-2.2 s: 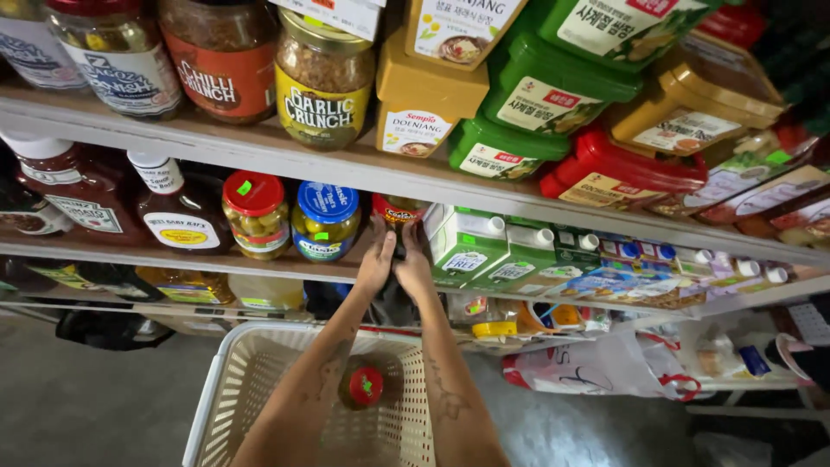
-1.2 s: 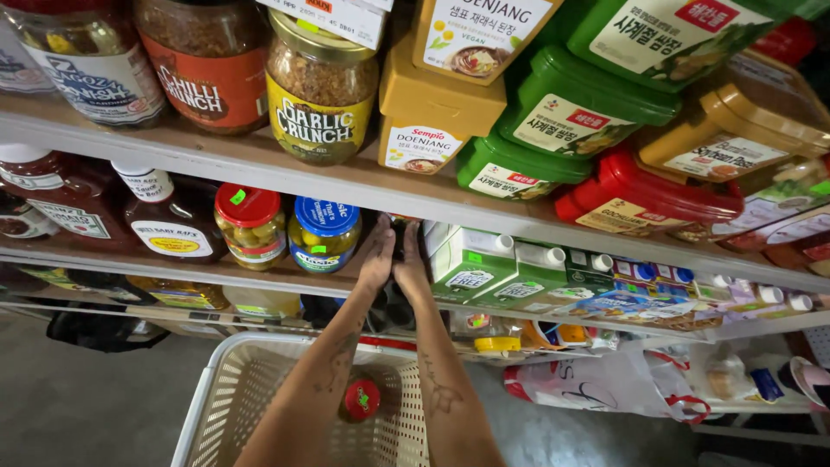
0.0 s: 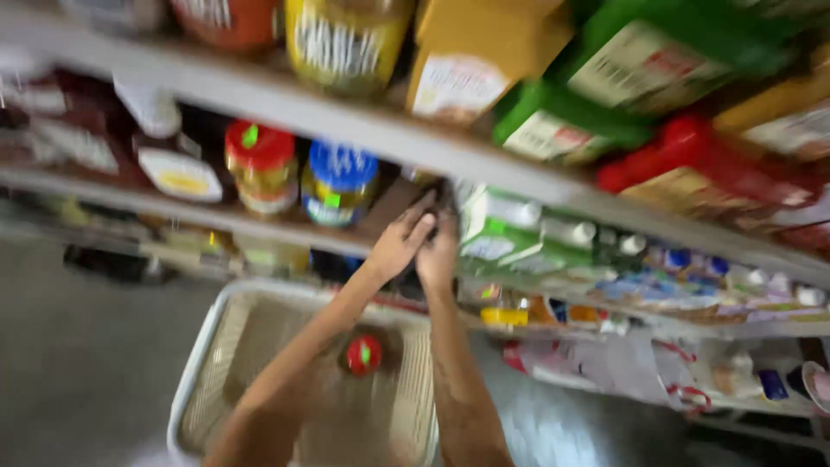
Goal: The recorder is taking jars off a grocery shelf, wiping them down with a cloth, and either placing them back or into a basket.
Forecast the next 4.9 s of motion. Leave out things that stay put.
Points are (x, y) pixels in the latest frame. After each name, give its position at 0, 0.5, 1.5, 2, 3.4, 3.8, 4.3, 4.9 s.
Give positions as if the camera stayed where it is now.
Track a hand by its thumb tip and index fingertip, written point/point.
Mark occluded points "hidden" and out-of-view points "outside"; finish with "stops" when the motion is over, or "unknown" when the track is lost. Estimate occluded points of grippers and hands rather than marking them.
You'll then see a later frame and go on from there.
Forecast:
red-lidded jalapeño jar with red label: (362, 353) (351, 346) (356, 346) (351, 353) (371, 411) (372, 414) (369, 412) (369, 364)
dark gray cloth: (434, 214) (392, 365) (375, 398) (376, 392) (437, 394) (374, 380) (377, 335) (422, 442)
left hand: (419, 221)/(419, 209) (344, 335)/(343, 326) (341, 355)/(344, 340) (334, 348)/(333, 348) (310, 377)/(403, 366) (310, 367)/(383, 366) (303, 361)/(372, 358) (294, 344)/(355, 324)
right hand: (417, 226)/(423, 215) (393, 333)/(407, 323) (359, 365)/(385, 327) (358, 379)/(364, 337) outside/(463, 408) outside/(367, 418) (421, 380)/(407, 325) (436, 369)/(409, 350)

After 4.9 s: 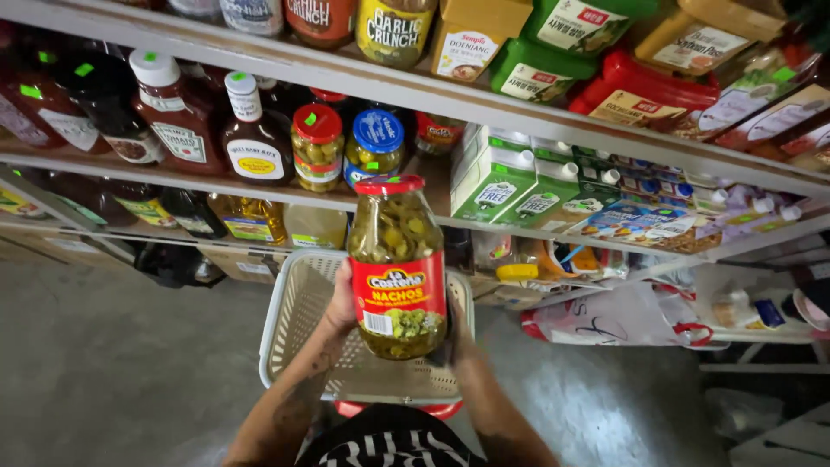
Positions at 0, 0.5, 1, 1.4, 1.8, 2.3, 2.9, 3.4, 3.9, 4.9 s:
red-lidded jalapeño jar with red label: (397, 272) (422, 261) (406, 284) (406, 281) (407, 276) (438, 253) (414, 278) (409, 279) (449, 254) (390, 233)
dark gray cloth: (445, 340) (456, 337) (415, 204) (383, 264) (441, 369) (450, 347) (465, 248) (456, 230) (431, 359) (460, 281)
left hand: (340, 262)/(383, 252) (402, 317)/(385, 227) (359, 279)/(381, 257) (361, 280)/(379, 266) (356, 267)/(386, 254) (434, 322)/(393, 217) (355, 262)/(403, 253) (349, 256)/(399, 251) (408, 262)/(413, 213) (334, 255)/(363, 230)
right hand: (449, 282)/(427, 274) (485, 288)/(462, 268) (446, 239)/(446, 204) (379, 298)/(372, 259) (456, 285)/(432, 278) (497, 285)/(479, 261) (413, 287)/(425, 234) (460, 248)/(440, 226) (487, 292)/(458, 270) (466, 259)/(441, 245)

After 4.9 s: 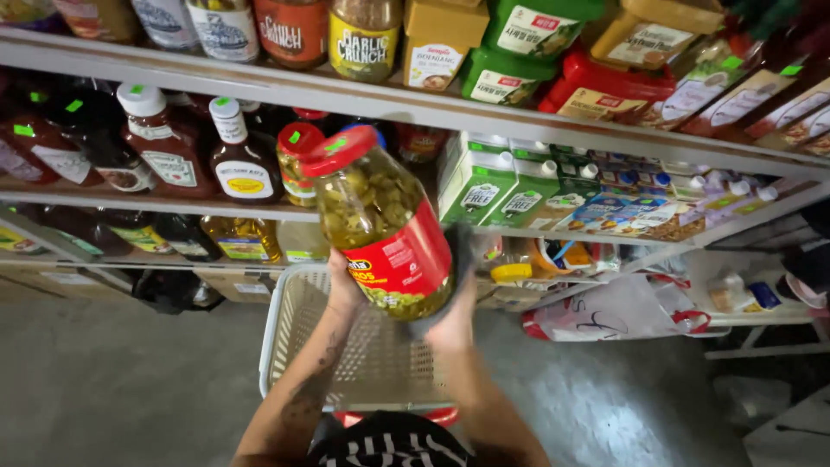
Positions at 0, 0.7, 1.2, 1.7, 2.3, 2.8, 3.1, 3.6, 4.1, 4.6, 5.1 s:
red-lidded jalapeño jar with red label: (383, 230) (396, 269) (395, 271) (417, 249) (394, 267) (392, 250) (413, 246) (397, 277) (377, 249) (382, 246) (393, 257)
dark gray cloth: (451, 272) (401, 210) (386, 231) (443, 332) (368, 262) (424, 353) (450, 328) (357, 257) (473, 272) (363, 311) (407, 315)
left hand: (329, 254)/(358, 229) (344, 261)/(382, 250) (336, 266)/(376, 254) (354, 254)/(378, 214) (350, 273)/(375, 243) (324, 260)/(362, 234) (368, 284)/(381, 226) (340, 266)/(380, 261) (316, 267)/(364, 244) (327, 267)/(386, 261) (345, 265)/(374, 248)
right hand: (456, 251)/(431, 238) (420, 214)/(418, 181) (413, 232)/(407, 198) (438, 276)/(441, 245) (380, 254)/(400, 181) (460, 276)/(423, 257) (474, 281)/(447, 262) (363, 258)/(362, 202) (451, 279)/(421, 256) (356, 309)/(355, 259) (390, 312)/(414, 263)

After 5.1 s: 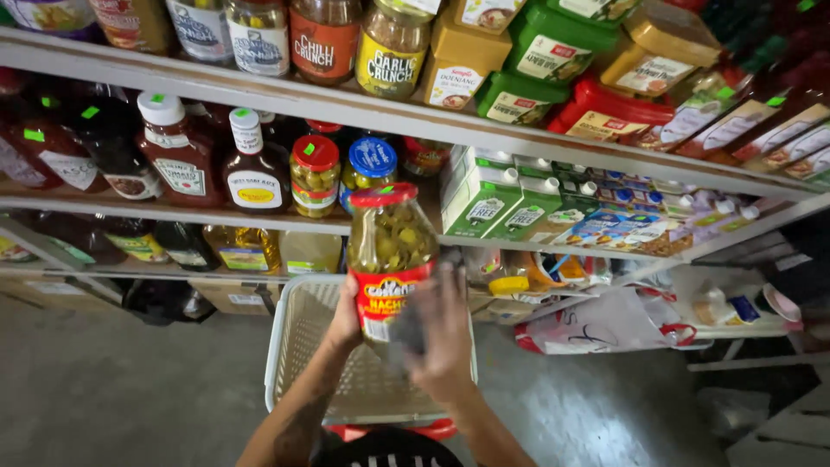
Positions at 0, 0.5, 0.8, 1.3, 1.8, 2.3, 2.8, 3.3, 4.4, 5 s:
red-lidded jalapeño jar with red label: (393, 266) (397, 255) (391, 240) (406, 253) (477, 220) (448, 168) (439, 156) (436, 160) (429, 150) (424, 147)
dark gray cloth: (412, 324) (450, 287) (443, 288) (460, 339) (439, 308) (427, 269) (416, 236) (411, 232) (424, 223) (422, 227)
left hand: (345, 275)/(373, 258) (347, 276)/(370, 250) (341, 270)/(361, 244) (355, 283)/(364, 243) (446, 246)/(447, 195) (403, 167)/(427, 163) (391, 152)/(420, 152) (400, 153)/(401, 148) (409, 196)/(395, 171) (411, 200)/(395, 170)
right hand: (395, 321)/(417, 272) (453, 260)/(429, 244) (465, 266)/(433, 248) (440, 309)/(444, 263) (430, 299)/(447, 260) (422, 234)/(447, 201) (415, 214)/(455, 187) (410, 208)/(453, 195) (431, 193)/(440, 197) (431, 189)/(443, 191)

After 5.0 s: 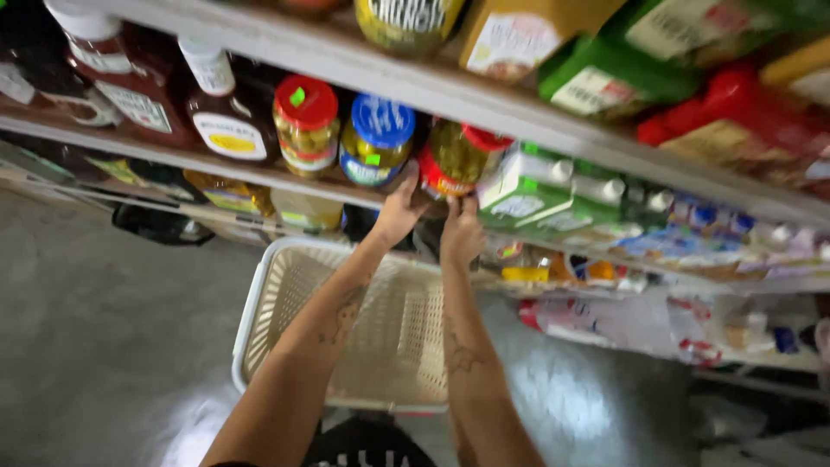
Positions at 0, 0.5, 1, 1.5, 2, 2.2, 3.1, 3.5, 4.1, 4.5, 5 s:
red-lidded jalapeño jar with red label: (458, 158) (491, 176) stops
dark gray cloth: (432, 240) (472, 378) (452, 406) (459, 364) (407, 229) (408, 200) (398, 292) (380, 375) (359, 364) (366, 369) (388, 292)
white perforated plastic basket: (348, 327) (348, 327) (339, 314) (335, 316) (302, 323) stops
blue-lidded Vlasic pickle jar: (376, 140) (376, 140) (376, 140) (376, 140) (397, 155) (390, 144) (410, 212) (365, 309) (353, 331) (359, 328) (346, 342)
left hand: (426, 203)/(414, 163) (412, 413)/(421, 369) (387, 410)/(400, 392) (387, 386)/(394, 351) (365, 165)/(395, 168) (356, 149)/(393, 157) (351, 221)/(385, 203) (328, 310)/(359, 307) (353, 323)/(367, 325) (363, 327)/(376, 331) (373, 263)/(389, 249)
right hand: (453, 198)/(466, 201) (486, 344)/(486, 334) (446, 363)/(445, 356) (465, 338)/(468, 342) (393, 163)/(432, 124) (374, 141)/(421, 89) (402, 252)/(439, 203) (367, 339)/(385, 294) (349, 340)/(364, 317) (356, 353)/(366, 322) (392, 253)/(402, 240)

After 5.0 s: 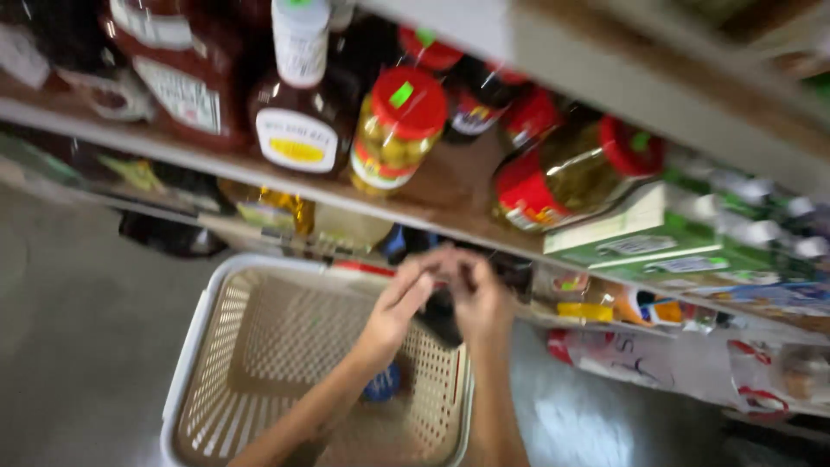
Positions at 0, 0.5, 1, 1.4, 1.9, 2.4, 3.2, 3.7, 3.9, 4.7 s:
dark gray cloth: (440, 315) (471, 146) (464, 214) (480, 332) (350, 414) (351, 385) (386, 367) (470, 224) (433, 182) (420, 160)
dark jar with red lid: (481, 97) (467, 112) (486, 157) (532, 255) (338, 362) (348, 349) (365, 326) stops
left hand: (429, 281)/(445, 264) (442, 123)/(471, 121) (442, 145)/(475, 150) (459, 293)/(469, 255) (335, 355)/(354, 365) (346, 343)/(344, 358) (378, 353)/(375, 335) (445, 217)/(456, 169) (432, 224)/(435, 189) (434, 199)/(431, 187)
right hand: (447, 268)/(458, 254) (467, 59)/(495, 44) (450, 155)/(519, 111) (490, 316)/(586, 284) (340, 388)/(362, 340) (352, 358)/(359, 335) (380, 332)/(394, 318) (473, 213)/(490, 190) (446, 208)/(441, 184) (431, 155)/(426, 147)

